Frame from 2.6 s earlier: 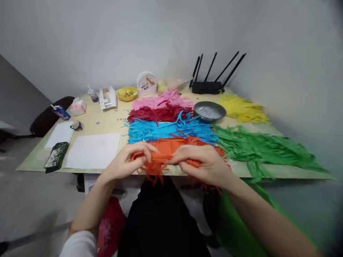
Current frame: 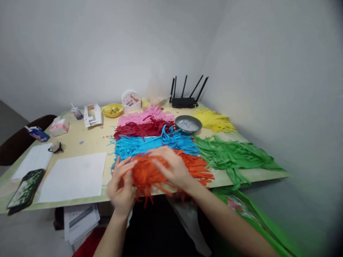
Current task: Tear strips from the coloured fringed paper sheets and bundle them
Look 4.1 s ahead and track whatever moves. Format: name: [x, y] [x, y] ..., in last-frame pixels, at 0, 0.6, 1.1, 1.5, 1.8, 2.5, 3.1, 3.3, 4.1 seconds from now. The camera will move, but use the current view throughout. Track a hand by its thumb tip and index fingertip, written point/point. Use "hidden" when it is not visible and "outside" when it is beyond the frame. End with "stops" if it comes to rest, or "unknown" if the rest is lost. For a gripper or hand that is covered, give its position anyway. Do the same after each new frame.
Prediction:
orange fringed paper sheet: [144, 173] [153, 195] [152, 184] [154, 182] [154, 185] [154, 186] [156, 191] [155, 195] [152, 187]
left hand: [127, 173]/[133, 170] [149, 166]/[151, 172] [148, 161]/[147, 161] [147, 167]/[147, 167] [146, 172]/[146, 173] [145, 177]/[149, 179] [145, 180]/[146, 180] [143, 181]/[144, 181] [136, 178]/[132, 180]
right hand: [155, 157]/[150, 154] [177, 124]/[178, 123] [170, 125]/[170, 126] [152, 166]/[153, 165] [153, 173]/[153, 171] [148, 175]/[151, 176] [145, 180]/[149, 177] [143, 179]/[147, 178] [137, 169]/[140, 172]

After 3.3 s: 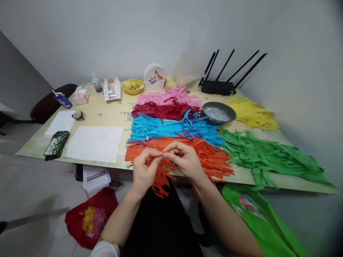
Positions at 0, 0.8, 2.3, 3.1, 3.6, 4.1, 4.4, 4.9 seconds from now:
orange fringed paper sheet: [161, 173] [160, 166] [92, 115] stops
stack of yellow fringed paper: [253, 114] [253, 114] [253, 114] [253, 114] [253, 114] [253, 114] [256, 105] [299, 72]
left hand: [161, 156]/[162, 156] [155, 151]/[149, 153] [171, 135]/[172, 135] [171, 135]/[170, 132] [172, 133]/[171, 131] [209, 111]/[210, 109] [216, 116]/[212, 114] [293, 71]/[299, 64]
right hand: [162, 153]/[165, 154] [158, 143]/[159, 147] [181, 133]/[180, 133] [182, 131]/[183, 132] [183, 132]/[183, 130] [233, 106]/[236, 104] [233, 107]/[238, 105] outside

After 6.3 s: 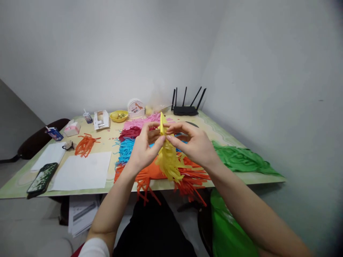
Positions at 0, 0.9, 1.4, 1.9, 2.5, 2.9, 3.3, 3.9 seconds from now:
stack of yellow fringed paper: [167, 148] [167, 154] [167, 154] [166, 155] [170, 150] [182, 146] [192, 129] [212, 115]
left hand: [165, 137]/[161, 126] [162, 143]/[164, 128] [159, 144]/[165, 126] [157, 136]/[163, 134] [161, 132]/[165, 125] [170, 127]/[174, 119] [191, 112]/[191, 114] [206, 109]/[206, 108]
right hand: [166, 137]/[168, 134] [166, 142]/[166, 145] [167, 141]/[166, 143] [169, 135]/[168, 130] [175, 129]/[170, 123] [181, 124]/[177, 125] [214, 113]/[208, 109] [216, 109]/[213, 108]

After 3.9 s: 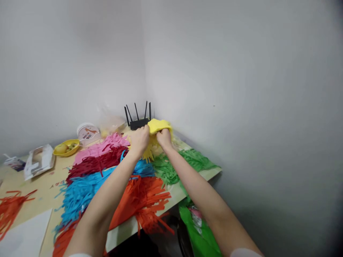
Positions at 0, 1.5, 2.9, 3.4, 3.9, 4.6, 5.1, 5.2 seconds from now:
stack of yellow fringed paper: [155, 134] [151, 124] [158, 127] [164, 147] [163, 146] stops
left hand: [146, 133]/[147, 130] [138, 132]/[139, 125] unknown
right hand: [155, 130]/[153, 129] [143, 119]/[140, 123] [162, 126]/[159, 124] unknown

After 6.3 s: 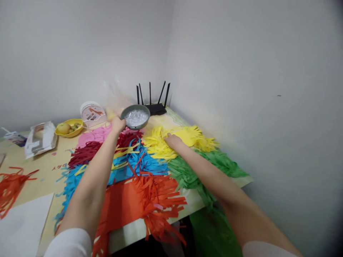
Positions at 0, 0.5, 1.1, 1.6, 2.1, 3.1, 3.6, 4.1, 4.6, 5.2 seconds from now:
stack of yellow fringed paper: [178, 140] [185, 145] stops
single yellow fringed paper sheet: [121, 153] [121, 153] [110, 163] [191, 141] hidden hidden hidden hidden hidden hidden
grey bowl: [135, 117] [150, 135] [152, 140] stops
blue fringed paper sheet: hidden hidden hidden hidden hidden [121, 172] [98, 171] outside outside outside
left hand: [125, 123]/[126, 123] [140, 133]/[140, 136] [99, 176]/[103, 172] [118, 188]/[121, 185] [118, 182]/[121, 181] [118, 179]/[120, 179] [85, 168]/[88, 167] outside outside outside
right hand: [164, 142]/[165, 139] [160, 129]/[155, 125] [111, 169]/[107, 165] [193, 142]/[194, 142] [126, 180]/[125, 179] [124, 178]/[127, 174] [116, 184]/[115, 176] [113, 190]/[117, 195] [99, 241]/[83, 239] outside

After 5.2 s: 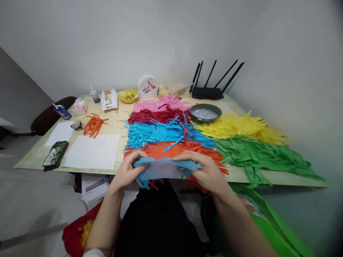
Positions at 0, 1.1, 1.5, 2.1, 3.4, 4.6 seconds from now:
blue fringed paper sheet: [163, 169] [177, 173] [177, 172] [169, 166] [166, 165] [165, 165]
left hand: [149, 163]/[147, 161] [164, 174]/[160, 164] [161, 168]/[151, 167] [154, 162]/[153, 167] [153, 164]/[149, 164] [151, 164]/[152, 161]
right hand: [180, 162]/[172, 162] [191, 167]/[195, 178] [192, 164]/[197, 172] [196, 174]/[176, 165] [182, 165]/[179, 167] [178, 167]/[175, 161]

